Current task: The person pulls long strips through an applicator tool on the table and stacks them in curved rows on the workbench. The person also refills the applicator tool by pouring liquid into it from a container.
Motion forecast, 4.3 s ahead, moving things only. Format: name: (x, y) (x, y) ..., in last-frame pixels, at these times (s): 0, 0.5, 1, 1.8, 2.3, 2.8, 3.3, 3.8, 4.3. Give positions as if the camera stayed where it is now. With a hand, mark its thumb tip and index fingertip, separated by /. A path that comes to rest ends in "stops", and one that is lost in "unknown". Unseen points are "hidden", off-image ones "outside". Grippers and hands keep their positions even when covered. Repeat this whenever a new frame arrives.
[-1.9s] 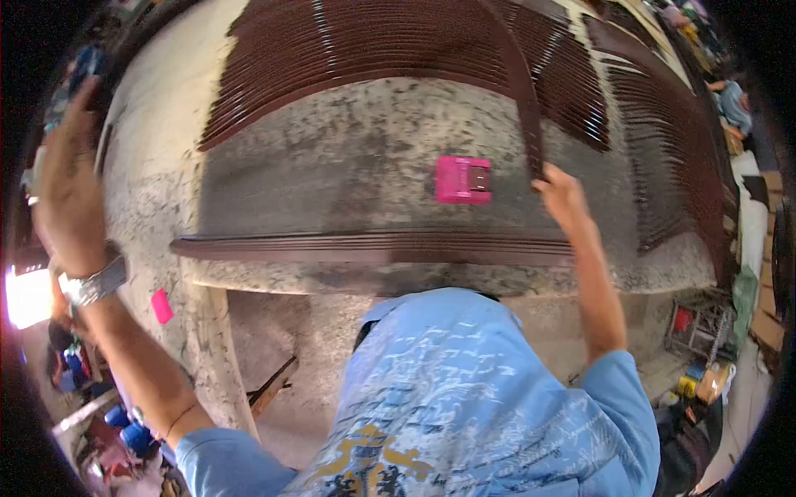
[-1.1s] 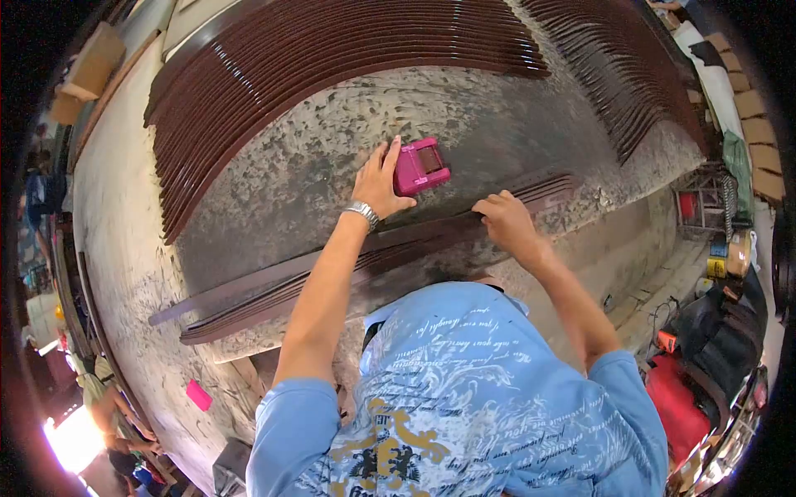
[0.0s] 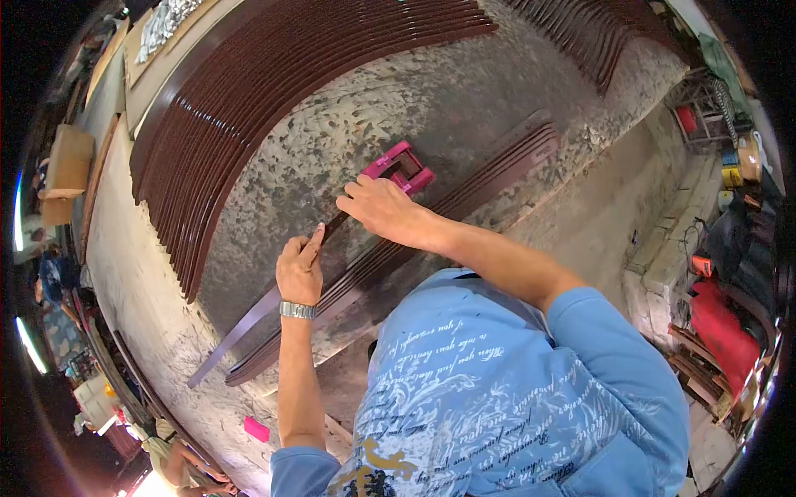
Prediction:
long brown leather strip: (276, 296) (272, 299) (278, 289) (336, 225) (492, 122) (598, 133) (608, 122) (248, 265) (234, 323)
left hand: (314, 251)/(322, 227) (316, 242)/(326, 223) (325, 235)/(334, 222) (382, 185)/(382, 176) (394, 174)/(390, 169) (411, 163)/(404, 161) (412, 149)/(414, 145) (158, 434)/(157, 431) (168, 453)/(169, 455)
right hand: (363, 211)/(352, 207) (367, 204)/(361, 201) (372, 207)/(365, 202) (511, 113)/(505, 111) (639, 96)/(640, 92) (708, 146)/(710, 144) (750, 158)/(746, 151) (408, 167)/(402, 162) (354, 213)/(345, 205)

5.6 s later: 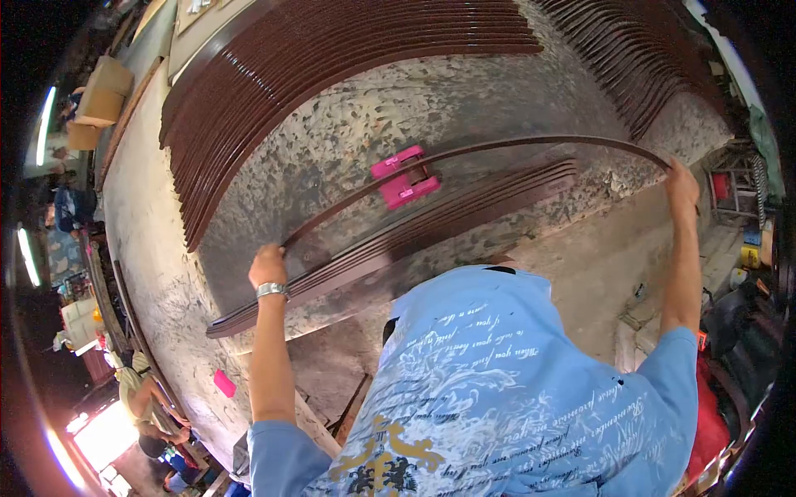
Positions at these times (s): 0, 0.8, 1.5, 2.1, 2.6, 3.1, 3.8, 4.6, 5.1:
long brown leather strip: (479, 147) (670, 185) (400, 90) (353, 86) (353, 89) (357, 97) (351, 104) (349, 102) (355, 97)
left hand: (280, 250)/(277, 252) (468, 135)/(464, 136) (193, 240)/(183, 241) (241, 283)/(246, 277) (243, 282)/(247, 273) (249, 278)/(250, 275) (253, 247)/(228, 223) (228, 208)/(210, 186) (243, 205)/(222, 187)

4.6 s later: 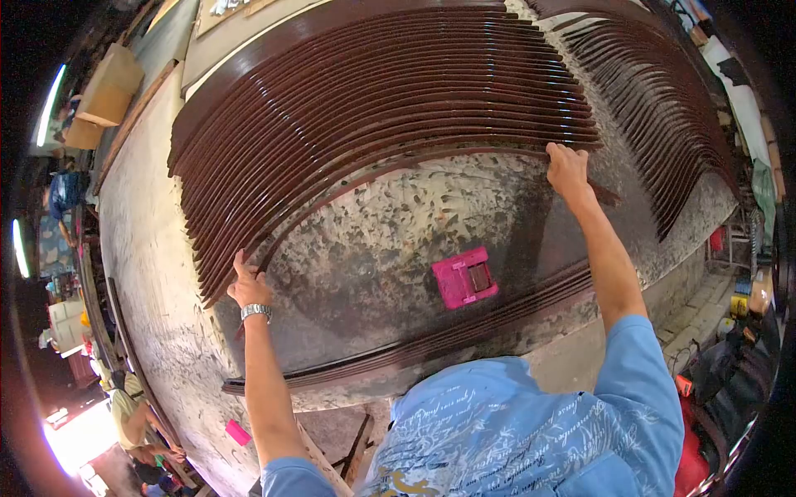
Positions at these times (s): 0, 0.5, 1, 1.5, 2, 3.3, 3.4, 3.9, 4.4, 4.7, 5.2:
long brown leather strip: (396, 165) (403, 161) (418, 155) (390, 164) (383, 168) (418, 154) (416, 155) (416, 154) (335, 187) (339, 183) (377, 140)
left hand: (259, 276)/(238, 250) (279, 277)/(255, 257) (311, 302)/(291, 291) (269, 296)/(234, 284) (246, 291)/(223, 269) (295, 322)/(280, 309) (295, 322)/(280, 309) (298, 321)/(285, 308) (247, 331)/(221, 328) (224, 320)/(217, 313) (234, 318)/(220, 312)
right hand: (556, 161)/(552, 155) (582, 174)/(577, 157) (597, 162)/(600, 150) (547, 186)/(553, 167) (405, 204)/(401, 179) (602, 165)/(601, 151) (602, 161)/(601, 149) (594, 204)/(601, 190) (575, 229)/(580, 211) (571, 243)/(575, 222) (587, 288)/(594, 268)

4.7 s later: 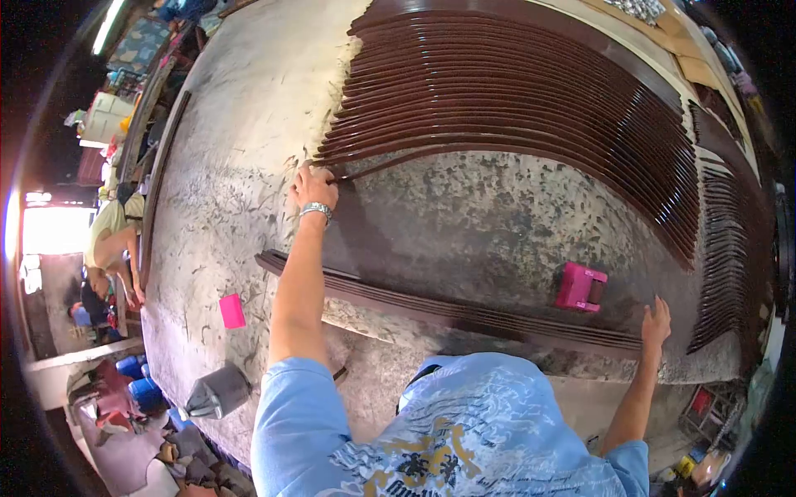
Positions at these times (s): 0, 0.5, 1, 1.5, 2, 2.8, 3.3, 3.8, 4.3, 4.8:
long brown leather strip: hidden hidden hidden (573, 348) (685, 332) (762, 298) (752, 285) (520, 272) (470, 295) (463, 288)
left hand: (332, 187)/(329, 176) (354, 191)/(344, 174) (492, 355)/(497, 341) (466, 337)/(466, 326) (501, 351)/(530, 302) unknown
right hand: (649, 309)/(658, 297) (647, 347)/(659, 335) (621, 369)/(635, 353) (637, 376)/(640, 369) (642, 336)/(647, 333) (611, 306)/(613, 308) (615, 287)/(616, 288) (653, 340)/(654, 331) (599, 345)/(598, 337) (560, 305)/(563, 298)

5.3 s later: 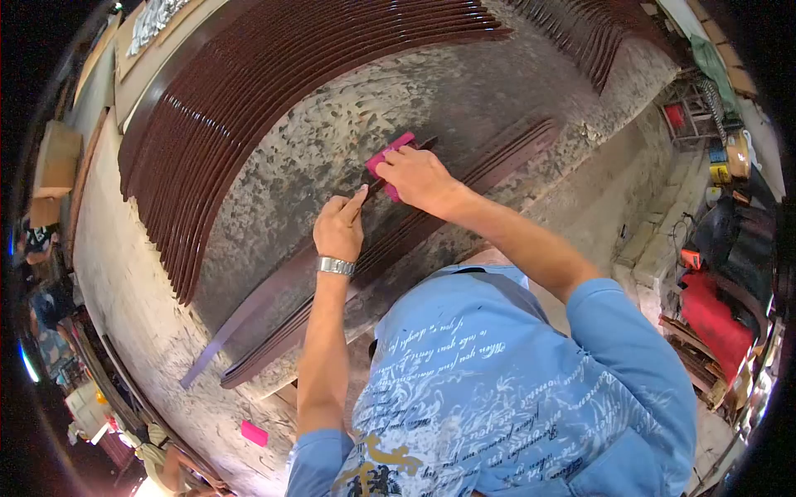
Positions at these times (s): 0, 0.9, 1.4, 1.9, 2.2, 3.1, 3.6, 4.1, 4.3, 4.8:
long brown leather strip: (289, 270) (281, 277) (331, 223) (461, 134) (530, 117) (624, 114) (316, 199) (227, 334) (229, 324) (287, 255)
left hand: (353, 212)/(364, 192) (357, 206)/(366, 195) (398, 174)/(398, 166) (404, 167)/(399, 163) (410, 160)/(404, 160) (470, 128)/(462, 132) (147, 392)/(147, 393) (159, 466)/(162, 470) (164, 465)/(167, 469) (187, 416)/(190, 422)
right hand: (391, 184)/(384, 175) (387, 194)/(380, 188) (486, 126)/(479, 124) (606, 91)/(607, 89) (653, 106)/(652, 99) (739, 166)/(741, 163) (553, 126)/(544, 113) (357, 208)/(349, 202) (366, 200)/(358, 194) (454, 136)/(450, 132)

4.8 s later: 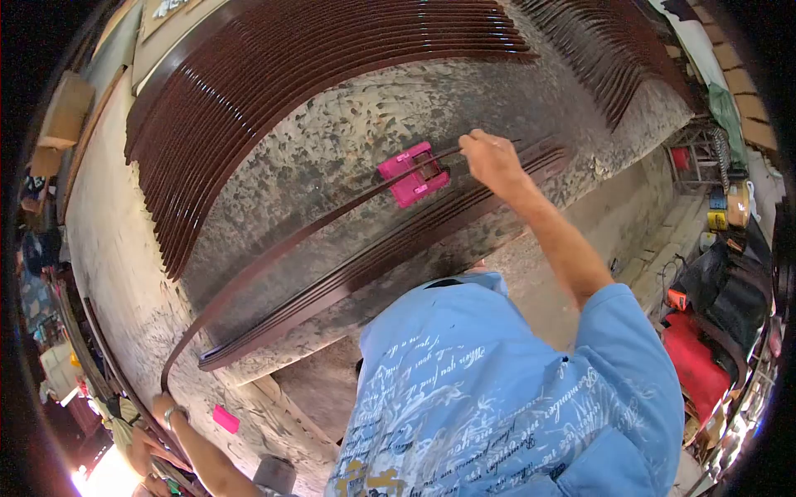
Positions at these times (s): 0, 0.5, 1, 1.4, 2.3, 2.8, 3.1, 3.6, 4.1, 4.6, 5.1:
long brown leather strip: (286, 245) (407, 172) (524, 132) (595, 132) (406, 150) (313, 130) (309, 125) (312, 122) (317, 93) (342, 82) (353, 77)
left hand: (161, 393)/(163, 400) (215, 323)/(211, 328) (313, 241)/(308, 246) (430, 165)/(425, 165) (169, 282)/(164, 282) (224, 315)/(227, 311) (213, 282)/(192, 278) (223, 244)/(217, 237) (218, 226)/(208, 217) (211, 242)/(204, 233) (213, 242)/(199, 230)
right hand: (470, 152)/(468, 148) (572, 127)/(572, 122) (658, 145)/(661, 141) (718, 192)/(721, 184) (634, 68)/(633, 63) (514, 112)/(513, 114) (513, 121)/(515, 94) (488, 94)/(481, 85) (476, 72)/(468, 63) (499, 69)/(489, 56) (495, 70)/(493, 59)

